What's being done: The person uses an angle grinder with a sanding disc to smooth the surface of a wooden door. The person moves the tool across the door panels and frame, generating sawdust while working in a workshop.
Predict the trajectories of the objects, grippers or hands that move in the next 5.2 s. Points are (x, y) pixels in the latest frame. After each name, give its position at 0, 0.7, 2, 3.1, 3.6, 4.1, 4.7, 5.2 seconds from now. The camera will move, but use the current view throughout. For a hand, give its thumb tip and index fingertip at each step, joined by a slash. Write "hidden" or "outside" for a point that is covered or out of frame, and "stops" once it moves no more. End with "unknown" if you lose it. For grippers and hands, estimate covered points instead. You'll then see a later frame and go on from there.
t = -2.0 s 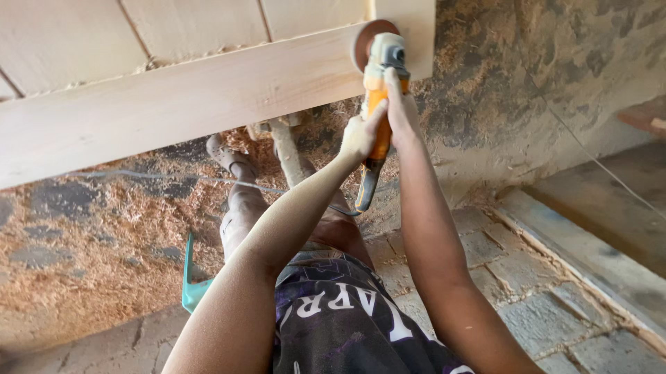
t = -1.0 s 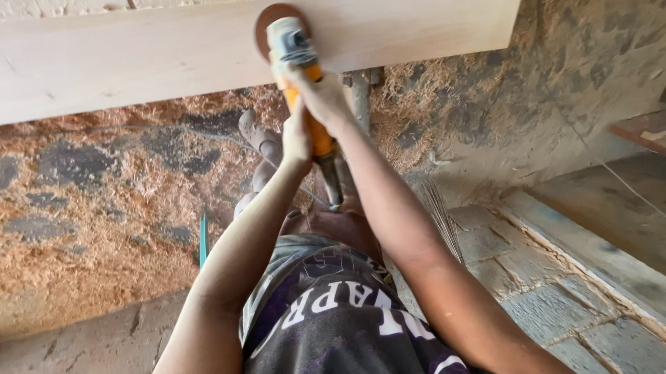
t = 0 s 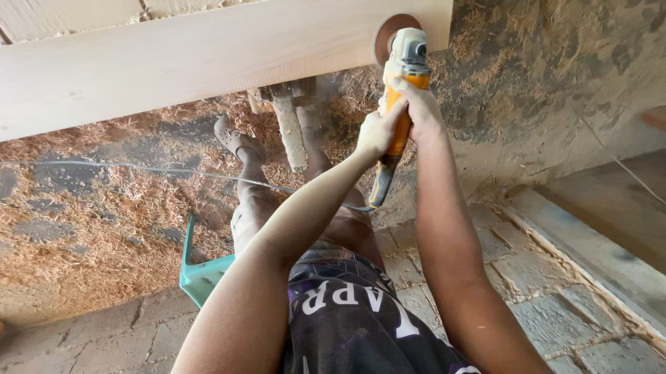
orange angle grinder with sanding disc: (403, 93) (349, 92) (402, 90) (284, 83) (385, 80) (255, 89) (311, 112) (412, 109)
left hand: (400, 104)/(392, 117) (349, 104)/(357, 112) (391, 98)/(388, 109) (277, 95)/(296, 95) (381, 98)/(389, 82) (249, 101)/(277, 109) (307, 123)/(320, 126) (412, 115)/(403, 127)
right hand: (396, 82)/(394, 79) (335, 89)/(337, 76) (388, 77)/(384, 80) (262, 83)/(269, 79) (377, 61)/(375, 66) (224, 94)/(231, 85) (286, 116)/(290, 109) (409, 96)/(403, 97)

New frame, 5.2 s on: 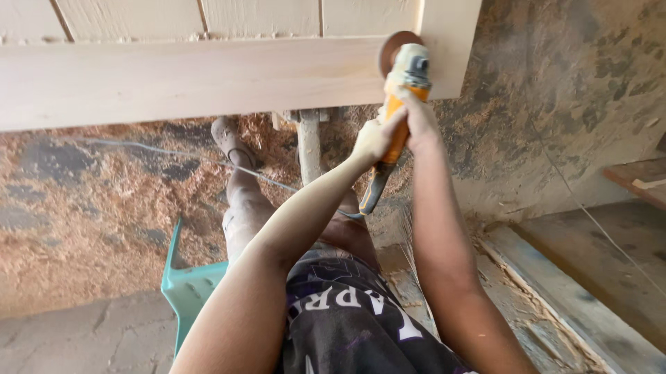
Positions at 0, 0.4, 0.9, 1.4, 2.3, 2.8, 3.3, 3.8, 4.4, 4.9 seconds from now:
orange angle grinder with sanding disc: (402, 106) (384, 99) (237, 92) (347, 80) (182, 105) (182, 74) outside outside outside outside
dark power cord: (208, 160) (208, 160) (208, 160) (208, 160) (208, 160) (208, 160) (183, 182) (133, 283) (157, 336) (143, 273)
left hand: (401, 111)/(393, 125) (382, 118)/(386, 102) (231, 105)/(260, 109) (347, 101)/(350, 94) (160, 117)/(196, 106) (177, 99)/(199, 101) (217, 180)/(212, 167) (98, 366)/(104, 363) outside unknown
right hand: (398, 92)/(393, 93) (371, 89)/(370, 82) (204, 101)/(217, 95) (332, 69)/(332, 68) (144, 118)/(152, 100) (160, 95)/(154, 84) outside outside outside outside

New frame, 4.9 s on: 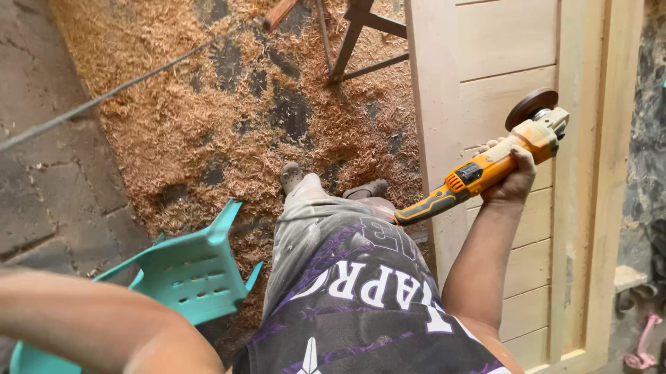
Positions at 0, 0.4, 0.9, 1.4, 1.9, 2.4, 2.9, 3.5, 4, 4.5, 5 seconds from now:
orange angle grinder with sanding disc: (499, 161) (537, 194) (535, 165) (471, 166) (523, 155) (529, 159) (530, 211) (520, 214) (537, 222) (476, 185) (442, 182)
dark power cord: (221, 172) (266, 171) (312, 170) stops
right hand: (515, 148)/(503, 138) (544, 185)/(540, 177) (523, 161)/(523, 153) (468, 161)/(469, 158) (514, 148)/(515, 146) (519, 152)/(520, 151) (521, 204)/(522, 202) (514, 207)/(512, 207) (530, 215)/(531, 212) (470, 177)/(473, 176) (436, 172)/(438, 172)

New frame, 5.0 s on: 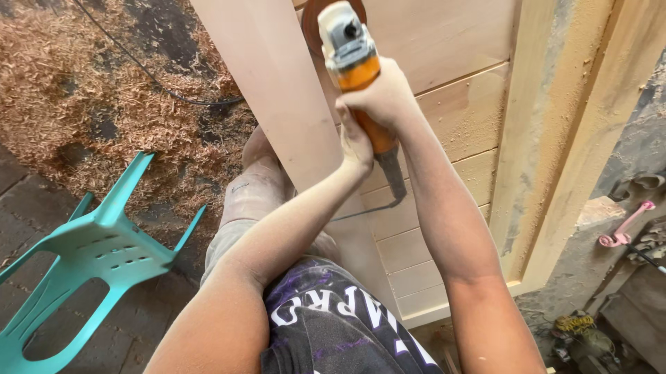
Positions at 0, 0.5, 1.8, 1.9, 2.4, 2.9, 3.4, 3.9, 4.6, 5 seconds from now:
orange angle grinder with sanding disc: (359, 83) (370, 124) (400, 71) (388, 73) (495, 21) (370, 63) (494, 41) (406, 51) (516, 25) (430, 30)
left hand: (335, 112)/(360, 98) (350, 148)/(367, 130) (382, 99)/(401, 94) (363, 106)/(388, 96) (463, 33)/(473, 62) (352, 99)/(370, 82) (472, 58)/(481, 84) (382, 85)/(401, 77) (495, 33)/(497, 62) (404, 47)/(434, 65)
right hand: (340, 103)/(348, 81) (351, 138)/(362, 115) (392, 85)/(401, 61) (381, 92)/(390, 65) (477, 13)/outside (368, 82)/(375, 54) (474, 50)/(479, 33) (396, 70)/(405, 41) (493, 31)/(499, 9) (404, 36)/(413, 18)

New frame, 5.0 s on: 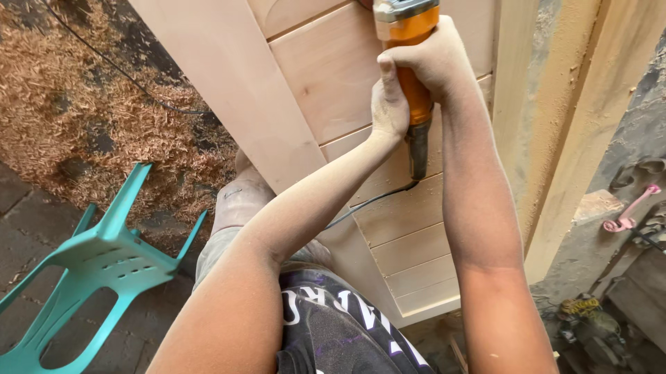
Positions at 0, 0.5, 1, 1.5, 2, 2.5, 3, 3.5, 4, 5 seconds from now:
orange angle grinder with sanding disc: (409, 50) (292, 64) (406, 41) (432, 55) (365, 74) (453, 45) (381, 67) (472, 40) (463, 124) (456, 95)
left hand: (384, 68)/(416, 81) (272, 97)/(302, 82) (387, 62)/(396, 84) (410, 67)/(429, 92) (347, 105)/(368, 97) (428, 58)/(438, 90) (359, 101)/(380, 92) (448, 47)/(457, 84) (447, 133)/(445, 144) (437, 101)/(443, 124)
right hand: (384, 57)/(391, 39) (270, 83)/(278, 56) (377, 44)/(383, 34) (408, 57)/(416, 40) (355, 90)/(362, 66) (432, 44)/(435, 35) (363, 81)/(373, 58) (452, 46)/(457, 33) (447, 128)/(452, 119) (439, 98)/(443, 84)

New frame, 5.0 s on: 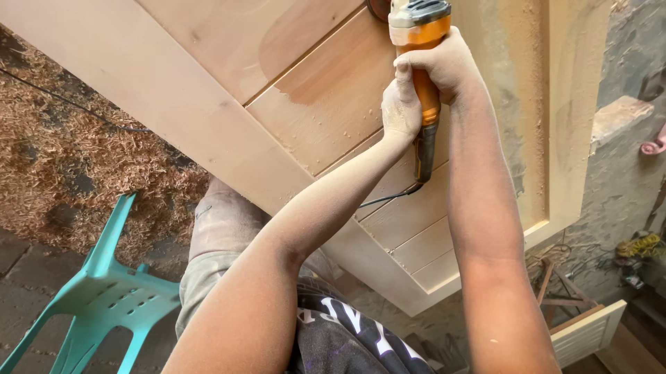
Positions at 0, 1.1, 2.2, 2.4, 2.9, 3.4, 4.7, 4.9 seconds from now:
orange angle grinder with sanding disc: (420, 54) (415, 79) (293, 160) (292, 161) (311, 55) (260, 90) (382, 63) (384, 92)
left hand: (399, 67)/(418, 88) (399, 95)/(411, 107) (284, 182)/(307, 161) (281, 182)/(303, 162) (290, 54)/(329, 79) (270, 121)/(284, 108) (361, 71)/(384, 89) (363, 105)/(384, 108)
right hand: (400, 64)/(402, 47) (387, 88)/(391, 70) (267, 181)/(272, 157) (267, 182)/(273, 156) (271, 53)/(274, 39) (230, 119)/(235, 97) (355, 72)/(357, 52) (355, 103)/(359, 82)

